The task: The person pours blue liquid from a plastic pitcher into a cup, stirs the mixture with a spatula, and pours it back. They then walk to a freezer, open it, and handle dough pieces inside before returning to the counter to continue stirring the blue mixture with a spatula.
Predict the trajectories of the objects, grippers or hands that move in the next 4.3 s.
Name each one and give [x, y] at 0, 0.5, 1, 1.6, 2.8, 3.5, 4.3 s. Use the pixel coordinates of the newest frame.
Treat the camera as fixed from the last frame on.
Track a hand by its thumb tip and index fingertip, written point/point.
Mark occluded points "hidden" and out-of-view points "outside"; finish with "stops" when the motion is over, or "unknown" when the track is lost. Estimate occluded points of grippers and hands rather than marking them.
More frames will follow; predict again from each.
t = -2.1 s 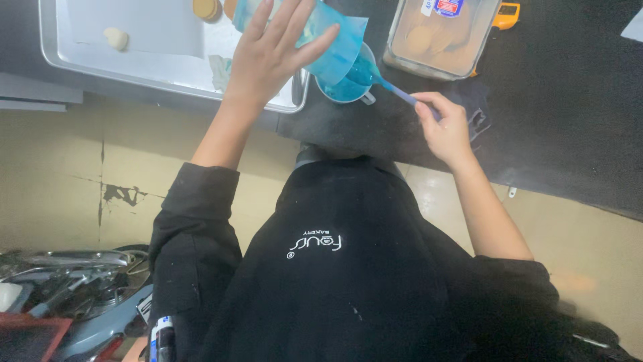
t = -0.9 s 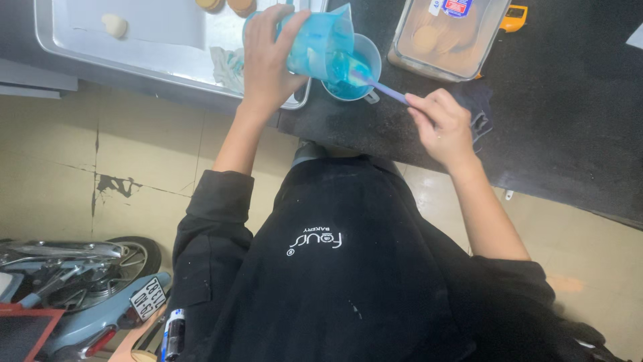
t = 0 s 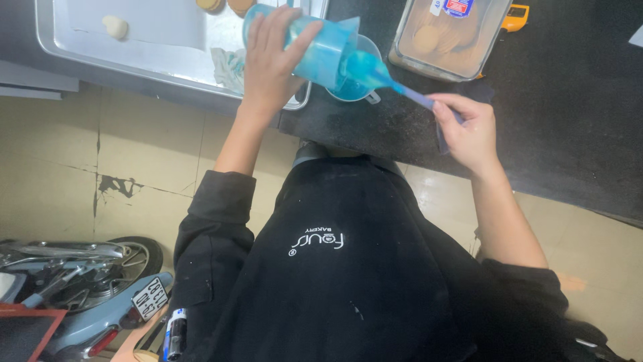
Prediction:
tall blue-stained plastic pitcher: [303, 45] [312, 45] [297, 29] [287, 35] [312, 60] [344, 95] [292, 45]
purple-handled spatula: [402, 88] [387, 99] [381, 85] [386, 89] [398, 115] [413, 147] [391, 111]
left hand: [305, 62]/[318, 24] [300, 52]/[331, 33] [299, 56]/[288, 0] [300, 68]/[261, 8] [332, 84]/[344, 82] [347, 100]/[369, 135] [301, 46]/[289, 32]
right hand: [435, 106]/[430, 100] [412, 111]/[407, 104] [408, 111]/[405, 100] [415, 112]/[412, 100] [412, 121]/[404, 113] [426, 153]/[409, 151] [430, 139]/[424, 125]

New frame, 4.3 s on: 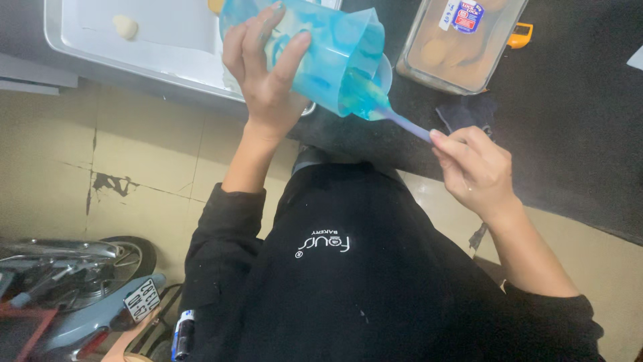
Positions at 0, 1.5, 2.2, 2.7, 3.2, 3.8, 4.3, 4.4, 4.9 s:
tall blue-stained plastic pitcher: [306, 50] [302, 36] [304, 77] [304, 37] [394, 16] [413, 1] stops
purple-handled spatula: [397, 119] [398, 94] [399, 94] [412, 96] [457, 12] [413, 8] [413, 8] [413, 8] hidden
clear plastic measuring cup: [378, 76] [378, 76] [378, 76] [378, 76] [378, 76] [382, 102] [261, 163] [227, 204] outside
left hand: [314, 52]/[306, 38] [314, 62]/[266, 8] [313, 82]/[274, 44] [318, 60]/[275, 9] [402, 35]/[390, 3] [380, 44]/outside [223, 168]/[206, 151] [210, 199]/[194, 187] [105, 260]/[92, 258]
right hand: [436, 148]/[432, 134] [421, 119]/[419, 106] [423, 121]/[421, 109] [440, 117]/[443, 111] [471, 33]/[474, 20] [380, 146]/[390, 133] [334, 169]/[331, 148] [315, 182]/[304, 161] [79, 197]/[48, 182]

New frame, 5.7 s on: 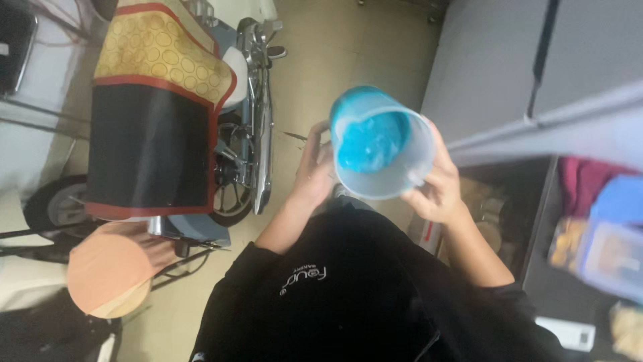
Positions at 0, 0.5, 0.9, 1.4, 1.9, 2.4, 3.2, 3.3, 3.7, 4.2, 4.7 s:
clear plastic measuring cup: [380, 144] outside outside outside outside outside hidden hidden hidden hidden hidden
left hand: [335, 150]/[332, 124] [277, 1]/[282, 6] outside outside outside outside outside outside outside outside outside
right hand: [398, 183]/[400, 163] outside outside outside outside outside outside outside outside outside outside

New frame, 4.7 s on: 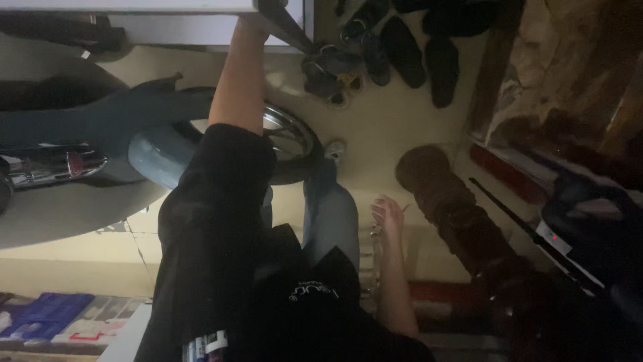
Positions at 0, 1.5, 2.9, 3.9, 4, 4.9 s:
left hand: [286, 16]/[277, 17] [287, 149]/[287, 144] [288, 235]/[286, 234] [302, 253]/[303, 251] [312, 252]/[310, 248] [522, 231]/[519, 209]
right hand: [386, 200]/[382, 197] [386, 227]/[383, 223] [408, 294]/[407, 286] [437, 292]/[434, 283] [439, 296]/[435, 288] [519, 343]/[511, 333]

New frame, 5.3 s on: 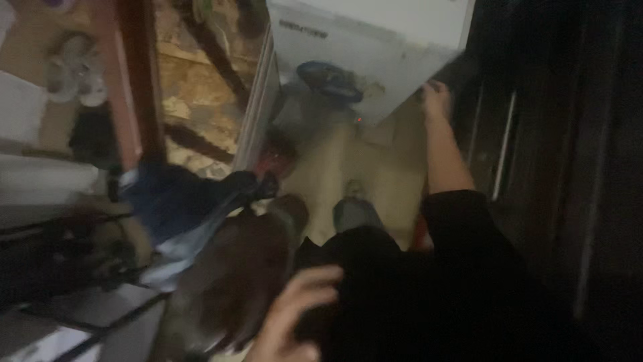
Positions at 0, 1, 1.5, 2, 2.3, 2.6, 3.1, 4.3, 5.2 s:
white chest freezer lid: [382, 18] outside outside outside outside outside outside outside hidden
white silicone mold: hidden [397, 13] [397, 13] [388, 34] [384, 44] [399, 12] [365, 23] [350, 45] outside
left hand: [305, 347]/[327, 298] [347, 45]/[347, 43] [352, 41]/[351, 44] [364, 47]/[361, 49] [367, 40]/[364, 43] [389, 45]/[386, 48] [334, 67]/[347, 68] [335, 58]/[330, 63] outside
right hand: [424, 83]/[427, 80] outside [405, 12]/outside [397, 30]/[387, 4] [395, 43]/[399, 27] [405, 37]/[409, 35] [351, 41]/[351, 41] outside outside

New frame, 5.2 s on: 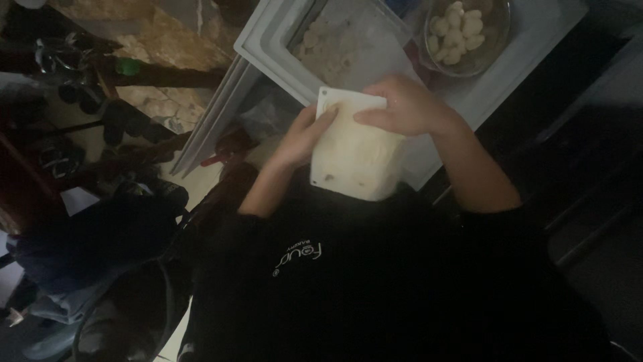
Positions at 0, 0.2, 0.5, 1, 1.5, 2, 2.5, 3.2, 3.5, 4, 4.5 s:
white silicone mold: [357, 144] [369, 144] [355, 125] [355, 119] [350, 120] [347, 122] [350, 120] [348, 110] [350, 115] [349, 121] [353, 122]
small pale dough piece: hidden hidden hidden hidden [338, 103] [322, 98] [330, 82] hidden hidden hidden hidden
left hand: [335, 111]/[347, 106] [347, 104]/[350, 106] [341, 97]/[335, 96] [332, 94]/[328, 93] [333, 95]/[338, 98] [316, 86]/[330, 86] [331, 104]/[336, 95] [335, 95]/[329, 82] [332, 102]/[329, 83] [341, 105]/[334, 91] [343, 102]/[329, 104]
right hand: [360, 119]/[364, 111] [363, 116]/[366, 109] [350, 109]/[358, 105] [347, 99]/[353, 97] [346, 96]/[349, 91] [332, 100]/[328, 70] [327, 84]/[330, 73] [357, 93]/[360, 74] [357, 102]/[358, 79] [350, 98]/[354, 90] [350, 101]/[356, 99]

